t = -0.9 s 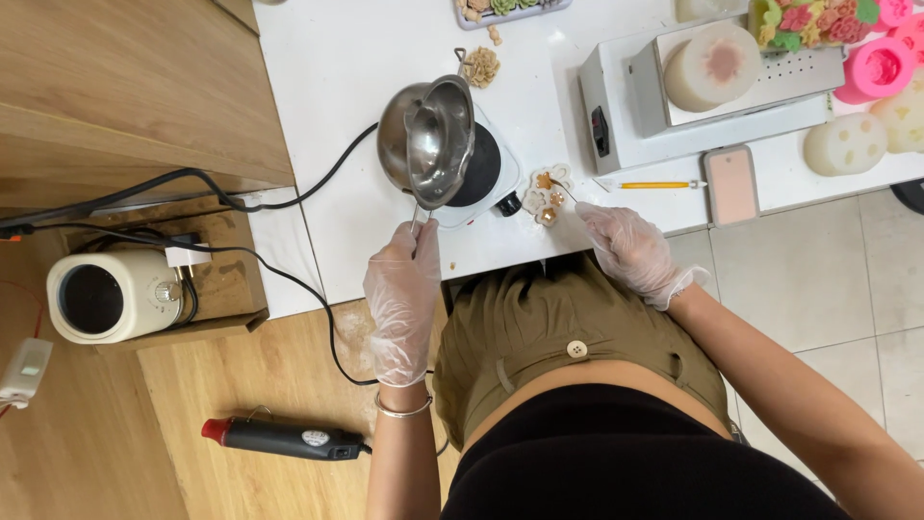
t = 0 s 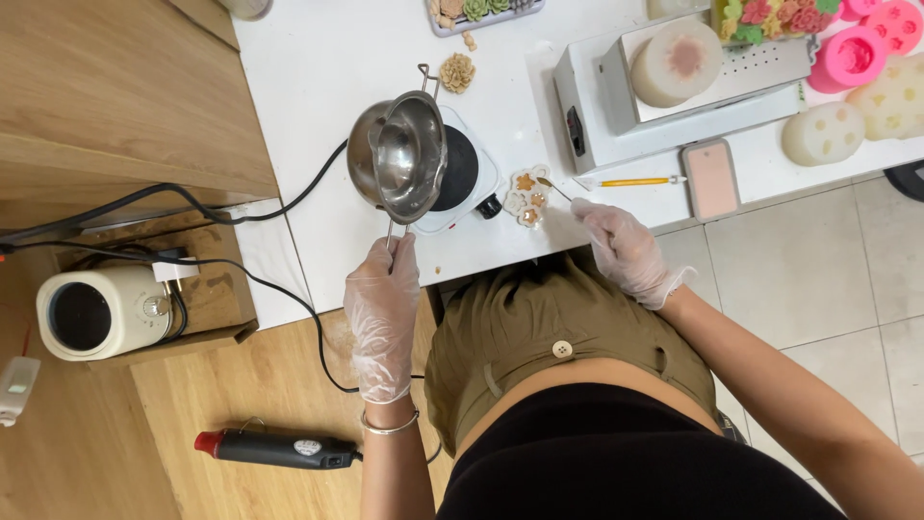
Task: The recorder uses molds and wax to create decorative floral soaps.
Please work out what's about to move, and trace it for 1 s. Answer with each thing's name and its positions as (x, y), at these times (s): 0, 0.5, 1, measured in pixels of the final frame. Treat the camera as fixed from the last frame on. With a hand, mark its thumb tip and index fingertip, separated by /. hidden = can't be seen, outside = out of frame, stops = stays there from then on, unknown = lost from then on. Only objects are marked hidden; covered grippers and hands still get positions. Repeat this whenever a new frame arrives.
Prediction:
small gold spoon: (562, 195) (587, 192) (582, 183)
left hand: (410, 239)/(406, 256) (415, 244)/(414, 266) (423, 249)/(425, 270)
right hand: (586, 230)/(589, 226) (645, 194)/(623, 195) (607, 211)/(604, 195)

